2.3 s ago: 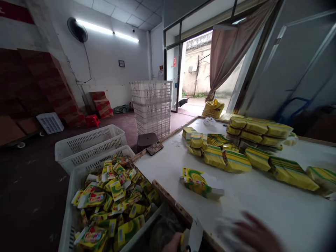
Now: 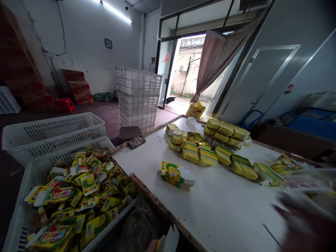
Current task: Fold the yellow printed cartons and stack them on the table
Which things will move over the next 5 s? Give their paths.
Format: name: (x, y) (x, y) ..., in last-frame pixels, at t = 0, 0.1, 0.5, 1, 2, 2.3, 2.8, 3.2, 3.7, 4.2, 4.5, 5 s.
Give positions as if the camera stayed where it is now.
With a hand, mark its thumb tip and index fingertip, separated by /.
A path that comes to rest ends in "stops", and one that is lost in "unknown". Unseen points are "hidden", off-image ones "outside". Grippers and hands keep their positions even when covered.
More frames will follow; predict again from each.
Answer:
yellow printed carton: hidden hidden hidden (148, 245) (147, 235) (148, 251) (147, 234) (146, 236) (96, 191) (96, 182) stops
yellow printed carton: (176, 172) (176, 172) (176, 172) (172, 176) (176, 187) (176, 187) (176, 187) (176, 187) (172, 185) (174, 183) (145, 203) (150, 219)

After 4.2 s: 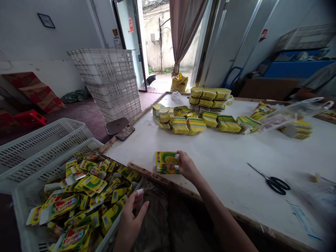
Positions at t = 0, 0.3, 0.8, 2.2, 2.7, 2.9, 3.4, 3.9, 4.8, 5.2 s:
yellow printed carton: (169, 158) (143, 186) (151, 196) (158, 202) (156, 202) (158, 202) (156, 201) (161, 211) (157, 204) (126, 186)
left hand: (145, 202)/(141, 192) (136, 203)/(140, 185) (145, 197)/(144, 192) (164, 220)/(151, 192) (163, 219)/(150, 190) (165, 221)/(153, 191) (164, 214)/(152, 192) (162, 226)/(160, 204) (160, 215)/(155, 197) (135, 195)/(112, 188)
right hand: (179, 165)/(176, 154) (162, 192)/(159, 176) (156, 204)/(155, 198) unknown

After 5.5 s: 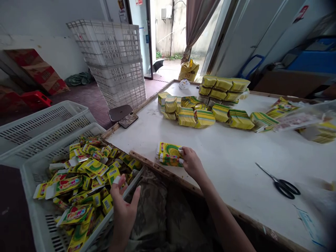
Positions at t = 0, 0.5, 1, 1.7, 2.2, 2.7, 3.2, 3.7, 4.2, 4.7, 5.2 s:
yellow printed carton: (171, 150) (139, 189) (152, 189) (160, 205) (162, 205) (157, 205) (120, 180) (115, 199) stops
yellow printed carton: hidden (175, 152) (175, 152) (175, 152) (175, 152) (175, 152) (172, 151) (170, 149) (139, 198) (154, 198) (168, 206)
left hand: (138, 186)/(120, 176) (128, 199)/(142, 174) (142, 191)/(148, 183) (164, 226)/(160, 192) (163, 219)/(162, 200) (159, 214)/(155, 194) (118, 186)/(119, 182) (138, 187)/(138, 178) (132, 194)/(143, 189) (130, 196)/(143, 177) (167, 221)/(161, 192)
right hand: (184, 159)/(179, 150) (153, 206)/(155, 181) (156, 200)/(155, 191) (166, 210)/(169, 189) (161, 211)/(156, 188) (164, 213)/(156, 203) (177, 164)/(178, 150) (181, 158)/(182, 147) (143, 225)/(149, 200) (170, 197)/(163, 198) (167, 200)/(164, 183)

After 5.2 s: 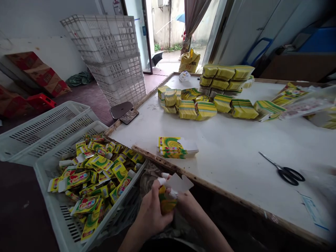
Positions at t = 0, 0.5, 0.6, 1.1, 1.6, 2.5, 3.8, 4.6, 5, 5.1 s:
yellow printed carton: (171, 194) (164, 187) (162, 188) (162, 188) (120, 188) (120, 188) hidden hidden hidden hidden
yellow printed carton: (177, 143) (177, 143) (177, 143) (177, 143) (172, 142) (146, 186) (157, 179) (164, 191) (171, 194) (171, 194)
left hand: (170, 207)/(164, 182) (163, 197)/(157, 176) (161, 197)/(158, 178) (164, 195)/(158, 175) (128, 178)/(137, 175) (143, 185)/(148, 179) (150, 178)/(153, 174) (165, 216)/(161, 178) (171, 209)/(166, 180) (170, 209)/(169, 182)
right hand: (169, 189)/(166, 173) (169, 190)/(161, 177) (167, 193)/(159, 179) (165, 198)/(162, 177) (184, 149)/(180, 139) (152, 208)/(158, 191) (165, 194)/(169, 189) (171, 198)/(161, 199) (175, 185)/(164, 177) (172, 189)/(162, 178)

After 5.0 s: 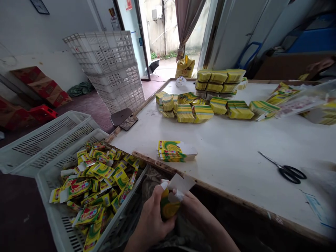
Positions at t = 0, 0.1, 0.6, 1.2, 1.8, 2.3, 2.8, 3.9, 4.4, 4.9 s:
yellow printed carton: (171, 198) (172, 198) (169, 195) (163, 198) (159, 193) (140, 178) hidden hidden hidden hidden
yellow printed carton: (176, 148) (176, 148) (176, 148) (176, 148) (176, 148) (171, 145) (138, 186) (157, 182) (158, 202) (176, 200)
left hand: (173, 214)/(166, 184) (172, 214)/(169, 186) (169, 215)/(166, 186) (166, 206)/(162, 188) (161, 199)/(156, 181) (144, 183)/(129, 171) (128, 184)/(139, 174) (153, 184)/(155, 180) (134, 193)/(145, 172) (175, 217)/(167, 187)
right hand: (174, 188)/(164, 181) (172, 193)/(163, 182) (168, 202)/(162, 181) (172, 204)/(163, 199) (164, 202)/(160, 180) (183, 152)/(179, 144) (153, 207)/(153, 185) (166, 188)/(165, 189) (172, 196)/(164, 201) (174, 190)/(172, 174)

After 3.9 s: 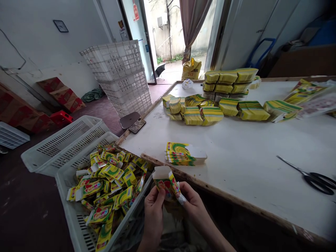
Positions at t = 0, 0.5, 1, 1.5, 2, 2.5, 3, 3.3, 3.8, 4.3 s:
yellow printed carton: (167, 185) (168, 205) (187, 205) (174, 204) (172, 201) (176, 202) (116, 191) (116, 194) stops
yellow printed carton: (185, 150) (185, 150) (185, 150) (185, 150) (185, 150) (185, 150) (179, 149) (176, 150) (156, 194) (166, 183)
left hand: (163, 188)/(164, 183) (144, 195)/(154, 175) (186, 223)/(176, 191) (182, 209)/(172, 187) (175, 211)/(169, 187) (178, 215)/(173, 186) (140, 185)/(130, 177) (168, 197)/(160, 179) (144, 185)/(155, 183) (156, 186)/(161, 177)
right hand: (176, 192)/(175, 193) (182, 200)/(174, 206) (185, 194)/(181, 178) (179, 206)/(168, 189) (182, 210)/(173, 206) (182, 214)/(174, 203) (191, 155)/(186, 146) (187, 161)/(186, 149) (158, 223)/(161, 191) (170, 198)/(168, 187)

